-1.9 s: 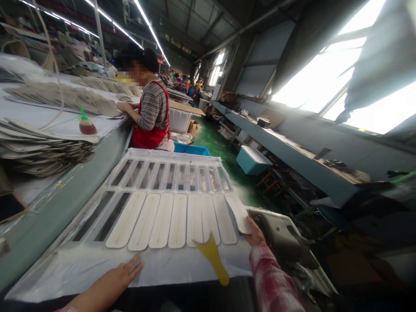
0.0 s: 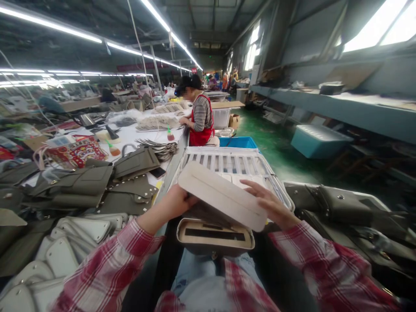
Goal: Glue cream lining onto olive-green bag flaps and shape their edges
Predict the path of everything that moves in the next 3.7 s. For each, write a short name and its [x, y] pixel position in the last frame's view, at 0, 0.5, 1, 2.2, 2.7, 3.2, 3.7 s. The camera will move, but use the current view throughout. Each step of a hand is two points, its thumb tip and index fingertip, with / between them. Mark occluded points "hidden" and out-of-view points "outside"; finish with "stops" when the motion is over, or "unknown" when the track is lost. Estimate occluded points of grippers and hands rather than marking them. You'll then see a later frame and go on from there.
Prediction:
cream oblong lining panel: [222, 196] [216, 199] [222, 222] [212, 238] [207, 233] [208, 232] [219, 236]
olive-green bag body with handle: [215, 238] [215, 238] [216, 245] [209, 253] [205, 249] [202, 225] [212, 224]
left hand: [197, 197]/[201, 190] [201, 210]/[198, 205] [185, 218]/[187, 215] [180, 229]/[184, 220] [178, 234]/[182, 235] [221, 232]/[217, 233] [223, 237]/[236, 229]
right hand: [265, 193]/[243, 181] [231, 224]/[231, 193] [235, 235]/[229, 211] [230, 250]/[216, 227] [226, 246]/[213, 224] [226, 246]/[218, 226] [252, 244]/[242, 227]

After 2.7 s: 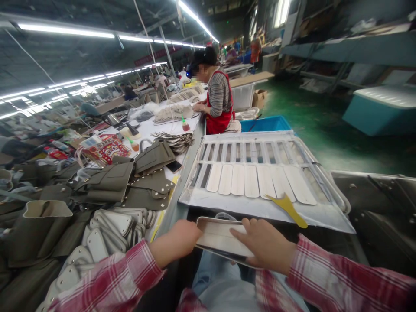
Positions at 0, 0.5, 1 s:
cream oblong lining panel: [226, 237] [228, 238] [244, 241]
olive-green bag body with handle: [224, 254] [220, 227] [232, 226]
left hand: [192, 239]/[197, 240] [243, 245]/[238, 243] [245, 250]/[263, 241]
right hand: [250, 260]/[233, 231] [249, 262]/[239, 234] [287, 263]/[271, 236]

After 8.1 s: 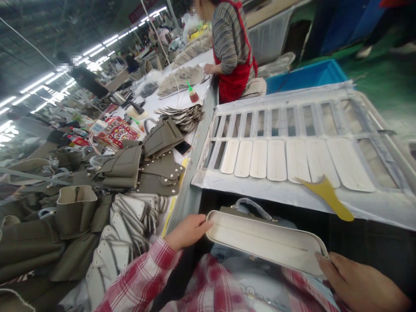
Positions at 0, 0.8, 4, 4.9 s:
cream oblong lining panel: [266, 244] [264, 243] [268, 243] [251, 240]
olive-green bag body with handle: [260, 219] [259, 219] [263, 220] [245, 218]
left hand: [211, 218]/[203, 231] [209, 221]/[202, 233] [214, 220]/[205, 225] [300, 298]/[306, 264]
right hand: [325, 267]/[314, 266] [328, 270]/[316, 264] [318, 259]/[323, 267] [324, 249]/[327, 270]

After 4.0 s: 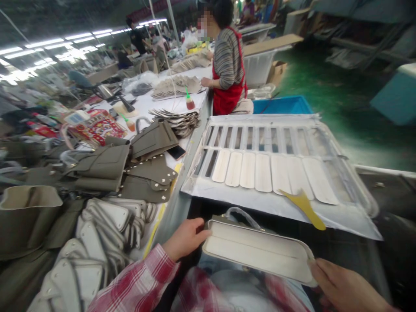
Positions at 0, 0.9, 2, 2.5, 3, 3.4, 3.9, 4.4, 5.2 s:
cream oblong lining panel: [259, 251] [242, 250] [242, 251] [243, 250] [248, 248] [251, 251] [253, 251] [259, 258] [260, 261]
olive-green bag body with handle: [254, 229] [236, 227] [238, 228] [238, 226] [246, 228] [250, 230] [257, 230] [264, 238] [263, 240]
left hand: [207, 230]/[196, 236] [290, 305]/[293, 270] outside/[295, 269] [297, 307]/[294, 267] [196, 224]/[194, 228] [207, 238]/[195, 233] [235, 237]/[240, 212] [266, 247]/[265, 250] [262, 249]/[274, 242]
right hand: [299, 264]/[303, 271] [305, 254]/[309, 274] [309, 256]/[310, 266] [292, 255]/[308, 262] [289, 259]/[306, 263] [288, 257]/[302, 266] [299, 253]/[297, 237] [286, 242]/[287, 247] [282, 245]/[286, 246]

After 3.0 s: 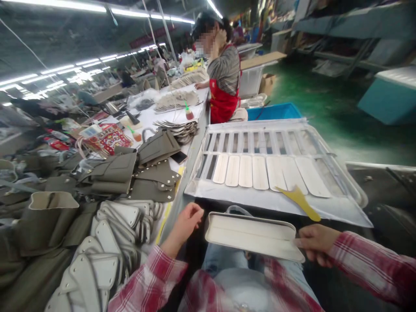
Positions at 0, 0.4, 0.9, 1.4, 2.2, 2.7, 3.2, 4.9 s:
cream oblong lining panel: [254, 237] [255, 237] [256, 235] [262, 242] [264, 245] [255, 240] [253, 239] [256, 244]
olive-green bag body with handle: [250, 219] [254, 219] [259, 217] [267, 225] [266, 228] [252, 221] [240, 218] [256, 227]
left hand: [206, 212]/[204, 216] [215, 225]/[205, 223] [239, 221]/[243, 202] [267, 229]/[267, 234] [264, 234]/[275, 228] [234, 223]/[245, 221] [222, 217]/[234, 215] [223, 234]/[227, 224]
right hand: [290, 243]/[307, 246] [290, 243]/[304, 250] [299, 236]/[297, 225] [287, 229]/[289, 234] [283, 231]/[288, 233] [269, 226]/[257, 226] [245, 216]/[239, 220] [304, 239]/[291, 225]

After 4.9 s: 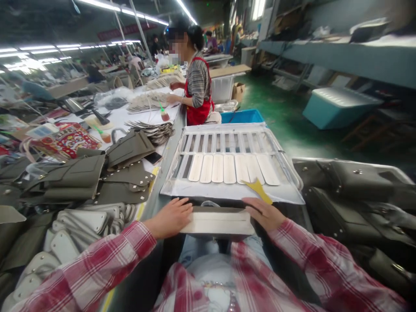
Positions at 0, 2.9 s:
cream oblong lining panel: [217, 224] [212, 217]
left hand: [191, 221]/[195, 213] [198, 222]/[197, 227]
right hand: [250, 213]/[243, 205] [214, 225]/[208, 235]

